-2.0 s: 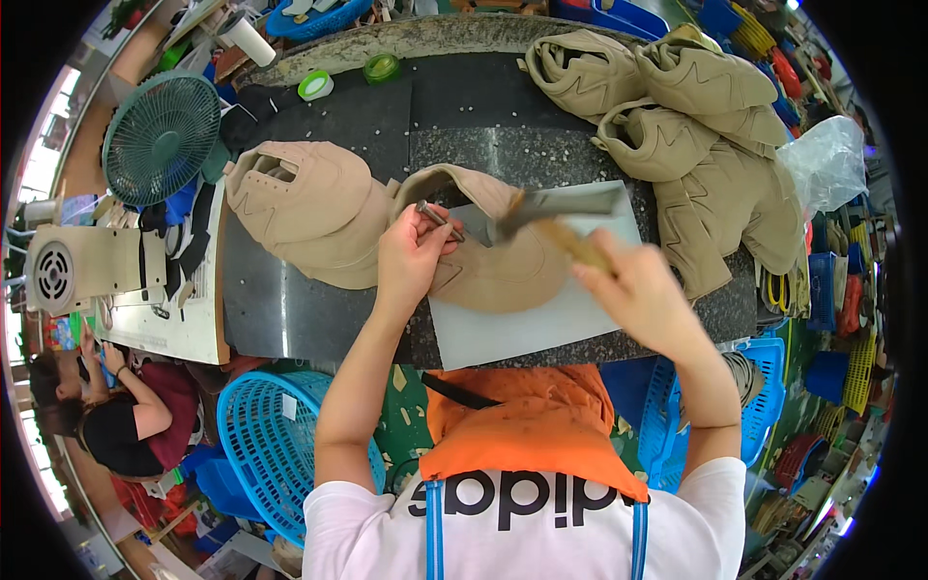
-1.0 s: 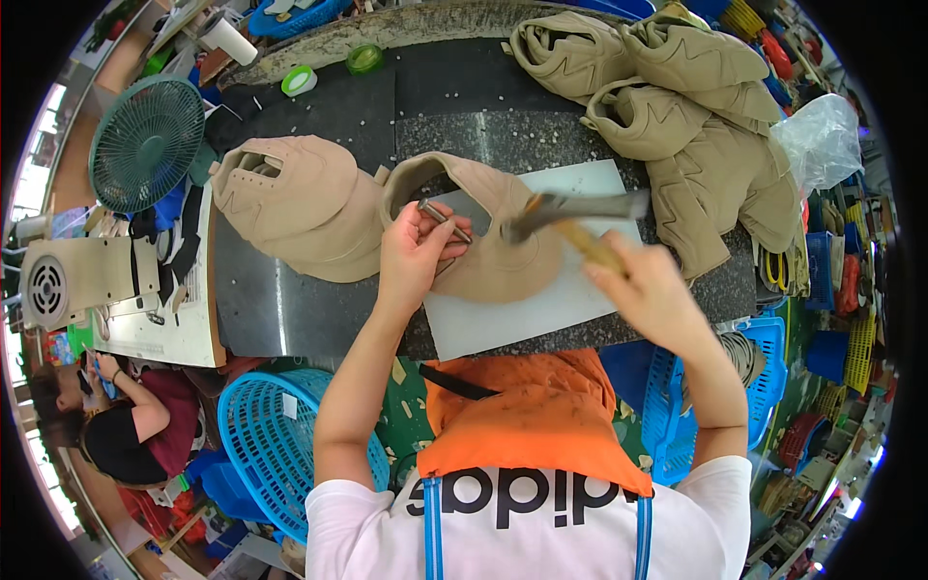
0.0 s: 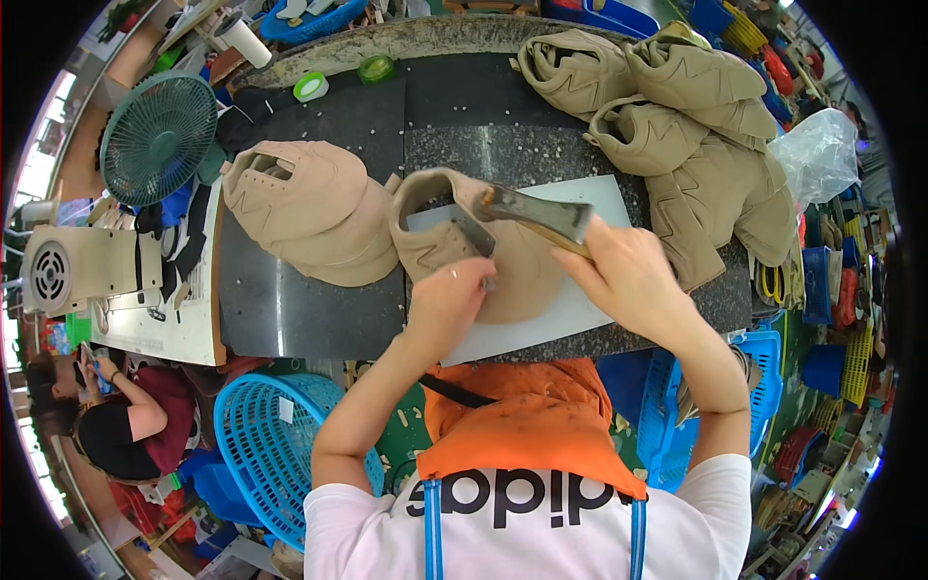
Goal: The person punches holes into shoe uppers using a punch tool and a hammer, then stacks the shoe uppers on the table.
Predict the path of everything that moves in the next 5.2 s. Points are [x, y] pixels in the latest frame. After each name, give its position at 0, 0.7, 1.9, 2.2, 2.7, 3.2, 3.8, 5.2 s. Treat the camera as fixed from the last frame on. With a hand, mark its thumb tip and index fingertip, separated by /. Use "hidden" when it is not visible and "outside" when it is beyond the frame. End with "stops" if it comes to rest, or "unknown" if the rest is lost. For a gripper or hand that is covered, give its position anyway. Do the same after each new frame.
wooden-handled claw hammer: [551, 228] [508, 224] [645, 129] [591, 191] [612, 178] [552, 230] [579, 255] [614, 269]
metal hole punch: [486, 283] [435, 208] [442, 225] [434, 221] [471, 232] [483, 252] [438, 225] [383, 265]
tan shoe upper: [486, 254] [482, 274] [483, 267] [486, 270] [487, 269] [492, 272] [483, 268] [470, 271]
left hand: [483, 278]/[486, 265] [443, 218]/[444, 204] [453, 232]/[452, 228] [445, 222]/[448, 212] [464, 239]/[463, 228] [475, 243]/[478, 232] [447, 228]/[449, 211] [417, 264]/[410, 264]
right hand: [555, 258]/[582, 242] [529, 245]/[549, 235] [590, 226]/[608, 217] [598, 240]/[617, 224] [609, 248]/[610, 231] [597, 269]/[602, 242] [599, 281]/[618, 271] [458, 290]/[477, 271]

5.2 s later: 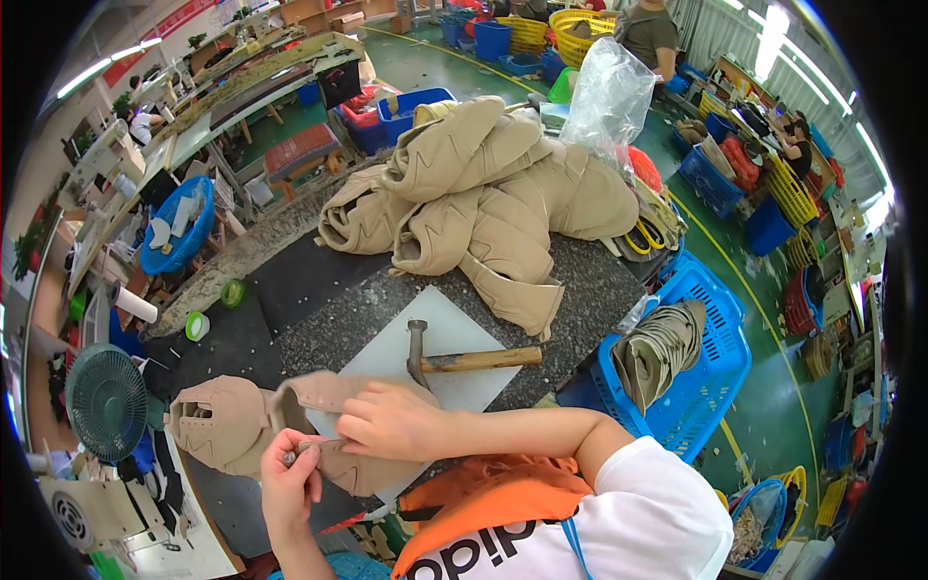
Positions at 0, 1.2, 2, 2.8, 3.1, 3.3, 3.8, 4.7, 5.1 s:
wooden-handled claw hammer: [457, 361] [457, 361] [457, 361] [457, 361] [457, 361] [457, 361] [446, 379] [396, 418] [394, 419]
metal hole punch: [291, 458] hidden hidden hidden hidden hidden hidden [311, 415] [299, 392]
tan shoe upper: [345, 435] [229, 417] [217, 416] stops
tan shoe upper: [513, 290] [513, 290] [513, 290] [513, 290] [511, 295] [515, 352] [330, 273] [355, 402] [352, 403]
stack of nested tan shoe uppers: [447, 148] [447, 148] [461, 147] [308, 252] [263, 296] stops
stack of nested tan shoe uppers: [510, 244] [510, 244] [510, 244] [510, 244] [497, 257] [513, 297] [391, 255] stops
left hand: [313, 447]/[309, 449] [193, 420]/[184, 402] [446, 191]/[417, 147] [336, 298]/[310, 265] [491, 311]/[489, 316] [491, 373]/[492, 389] [340, 319]/[325, 305] [311, 418]/[308, 393] [302, 397]/[293, 382]
right hand: [349, 450]/[352, 432] [432, 444]/[427, 430] [517, 316]/[538, 233] [514, 300]/[539, 227] [510, 276]/[510, 244] [545, 340]/[521, 289] [412, 380]/[398, 347] [420, 420]/[417, 403] [415, 428]/[416, 408]

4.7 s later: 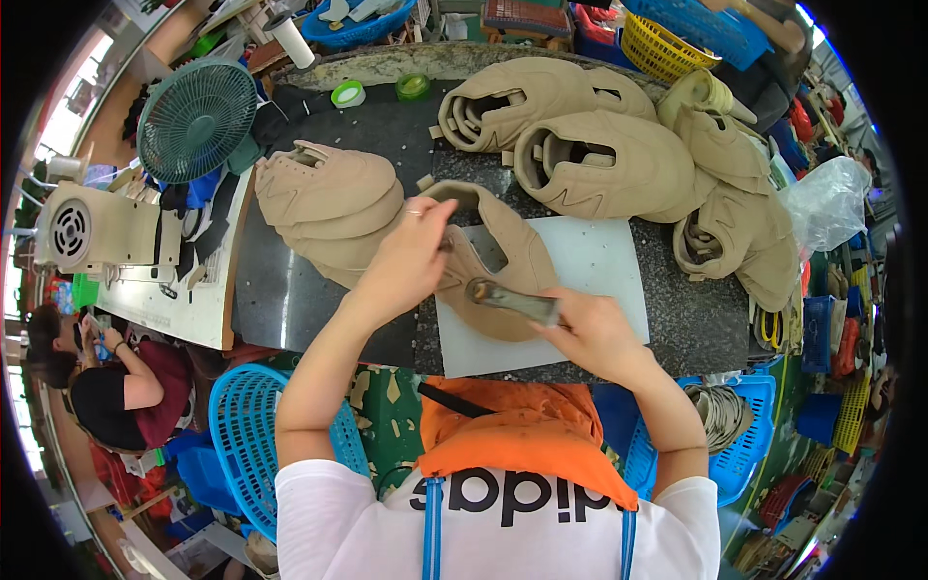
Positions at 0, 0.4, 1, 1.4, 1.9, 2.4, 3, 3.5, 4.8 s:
wooden-handled claw hammer: [525, 304] [516, 304] [526, 277] [528, 278] [599, 200] [550, 247] [748, 163] [551, 309] [535, 223]
metal hole punch: [441, 244] [444, 215] [439, 220] [435, 222] [470, 236] [478, 252] [462, 247] [460, 256] [447, 240]
tan shoe upper: [493, 261] [488, 260] [485, 262] [485, 264] [500, 269] [496, 278] [503, 276] [500, 279] [483, 291]
left hand: [437, 247]/[454, 222] [443, 221]/[445, 201] [448, 229]/[447, 220] [447, 228]/[448, 217] [459, 243]/[463, 235] [464, 253]/[469, 244] [463, 251]/[465, 243] [464, 259]/[466, 251] [457, 246]/[455, 237]
right hand: [545, 323]/[552, 306] [530, 326]/[541, 308] [540, 299]/[548, 278] [541, 300]/[556, 279] [560, 265]/[580, 247] [551, 292]/[567, 267] [693, 212]/[686, 206] [557, 332]/[577, 320] [541, 261]/[557, 250]

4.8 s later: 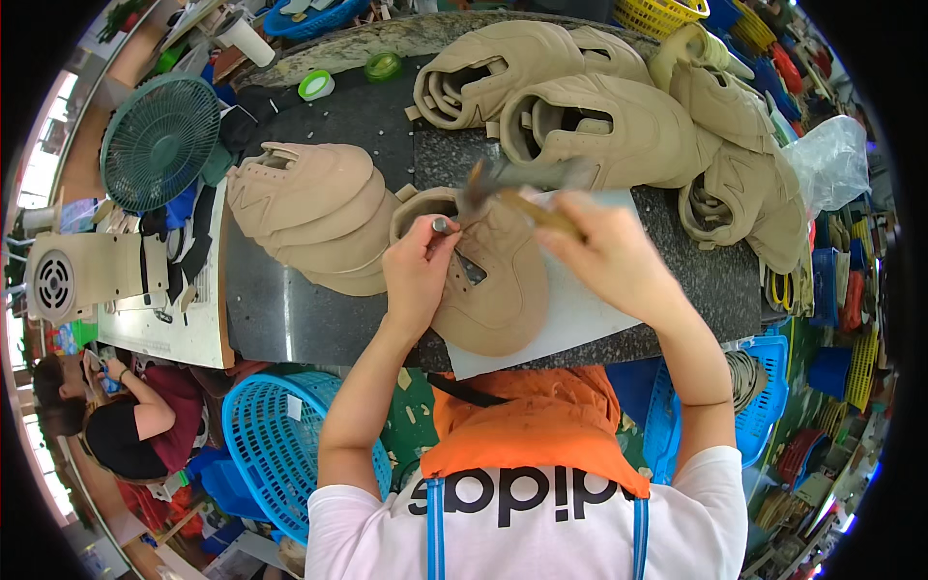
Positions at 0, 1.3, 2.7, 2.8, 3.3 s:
wooden-handled claw hammer: [534, 203] [607, 207] [607, 283] [618, 277] [619, 271]
metal hole punch: [439, 228] [447, 229] [417, 252] [411, 265] [188, 236]
tan shoe upper: [484, 278] [486, 281] [485, 275] [466, 278] [252, 169]
left hand: [451, 232]/[448, 224] [452, 235]/[458, 224] [424, 261]/[423, 260] [409, 275]/[397, 270] [201, 239]/[201, 231]
right hand: [544, 246]/[561, 230] [603, 251]/[614, 226] [620, 302]/[635, 291] [629, 297]/[641, 282] [632, 291]/[646, 278]

